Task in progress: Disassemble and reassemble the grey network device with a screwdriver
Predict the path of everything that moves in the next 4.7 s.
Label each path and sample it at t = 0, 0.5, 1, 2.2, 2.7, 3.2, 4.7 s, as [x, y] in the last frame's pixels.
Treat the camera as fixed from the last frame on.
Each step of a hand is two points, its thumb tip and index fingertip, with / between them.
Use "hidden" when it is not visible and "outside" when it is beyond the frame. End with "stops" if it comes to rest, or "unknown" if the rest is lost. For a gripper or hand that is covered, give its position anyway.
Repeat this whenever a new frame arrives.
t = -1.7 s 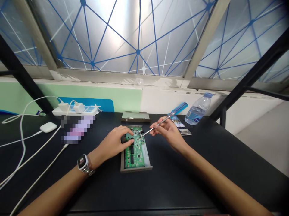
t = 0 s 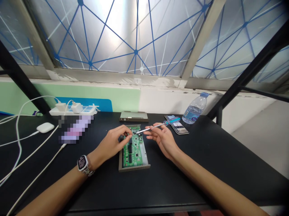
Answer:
blue-handled screwdriver: [160, 125] [162, 124] [162, 125] [146, 97] [133, 101] [134, 104] [134, 105]
grey network device with exposed green circuit board: [133, 148] [133, 148] [133, 148] [141, 148] stops
small silver screw: [133, 134] hidden hidden [105, 131] stops
left hand: [130, 136]/[131, 137] [120, 128]/[122, 130] [105, 129]/[106, 131] [135, 125]/[139, 120] [133, 122]/[135, 121] [132, 123]/[134, 123] [132, 133]/[132, 126]
right hand: [151, 127]/[156, 126] [153, 123]/[155, 126] [152, 125]/[155, 127] [136, 108]/[140, 108] [129, 112]/[131, 110] [130, 113]/[131, 113] [129, 103]/[135, 106]

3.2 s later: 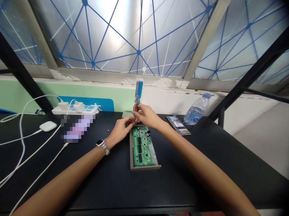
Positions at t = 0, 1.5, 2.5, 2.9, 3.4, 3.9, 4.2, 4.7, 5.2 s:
left hand: [135, 123]/[137, 123] [134, 133]/[135, 126] [133, 133]/[135, 127] [134, 133]/[136, 127] [135, 122]/[139, 116] [135, 121]/[139, 119] [136, 121]/[139, 120] [136, 121]/[136, 121] [137, 120]/[136, 122]
right hand: [133, 113]/[135, 113] [133, 103]/[138, 106] [132, 104]/[137, 107] [132, 104]/[134, 105] [133, 104]/[133, 106] [131, 109]/[134, 106] [132, 112]/[136, 113] [134, 113]/[133, 113] [132, 113]/[132, 113]

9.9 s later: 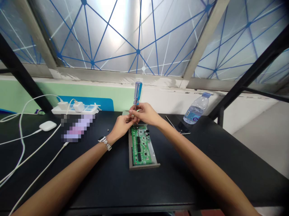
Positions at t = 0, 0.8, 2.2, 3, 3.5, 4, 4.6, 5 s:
blue-handled screwdriver: [136, 104] [134, 104] [162, 111] [163, 121] [163, 122] [163, 123] [167, 122] [162, 124]
left hand: [138, 119]/[137, 122] [136, 120]/[136, 120] [132, 132]/[133, 127] [133, 135]/[134, 136] [132, 133]/[133, 133] [131, 132]/[132, 133] [114, 122]/[114, 124] [108, 129]/[108, 130]
right hand: [130, 112]/[131, 113] [132, 112]/[131, 112] [155, 113]/[153, 116] [156, 124]/[159, 123] [155, 124]/[160, 123] [154, 124]/[159, 123] [159, 121]/[161, 122] [155, 124]/[157, 125]

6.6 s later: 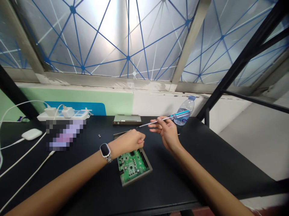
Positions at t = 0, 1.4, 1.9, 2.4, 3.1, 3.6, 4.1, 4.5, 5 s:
blue-handled screwdriver: [165, 119] [133, 106] stops
grey network device with exposed green circuit board: [131, 159] [133, 149] stops
left hand: [141, 143]/[136, 143] [130, 125]/[133, 123] [130, 124]/[133, 124] [130, 125]/[133, 124] [130, 125]/[133, 124] [127, 127]/[131, 124] [125, 127]/[131, 125] [126, 127]/[131, 127] [128, 127]/[131, 123]
right hand: [158, 118]/[160, 119] [128, 113]/[129, 115] [128, 114]/[129, 115] [129, 115]/[126, 113] [127, 105]/[136, 110] [127, 106]/[132, 110] [127, 106]/[133, 106] [127, 105]/[135, 108] [128, 106]/[130, 108]

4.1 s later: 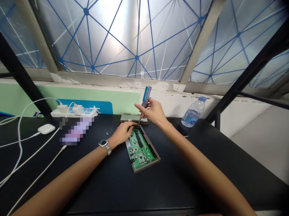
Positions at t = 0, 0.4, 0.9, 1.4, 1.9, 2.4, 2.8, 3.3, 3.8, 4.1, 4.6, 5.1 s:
left hand: [133, 126]/[139, 125] [134, 126]/[138, 126] [136, 126]/[138, 122] [139, 122]/[143, 122] [140, 122]/[141, 121] [142, 121]/[141, 122] [144, 121]/[144, 123] [141, 122]/[141, 122] [144, 122]/[142, 123] [145, 121]/[144, 124] [140, 123]/[139, 123] [144, 122]/[143, 124]
right hand: [136, 105]/[142, 106] [137, 105]/[144, 107] [138, 105]/[139, 108] [137, 105]/[135, 108] [136, 113]/[141, 114] [138, 112]/[139, 114] [137, 114]/[137, 116] [139, 114]/[140, 114] [138, 116]/[137, 115] [137, 114]/[137, 116] [140, 116]/[140, 115] [135, 116]/[136, 118]

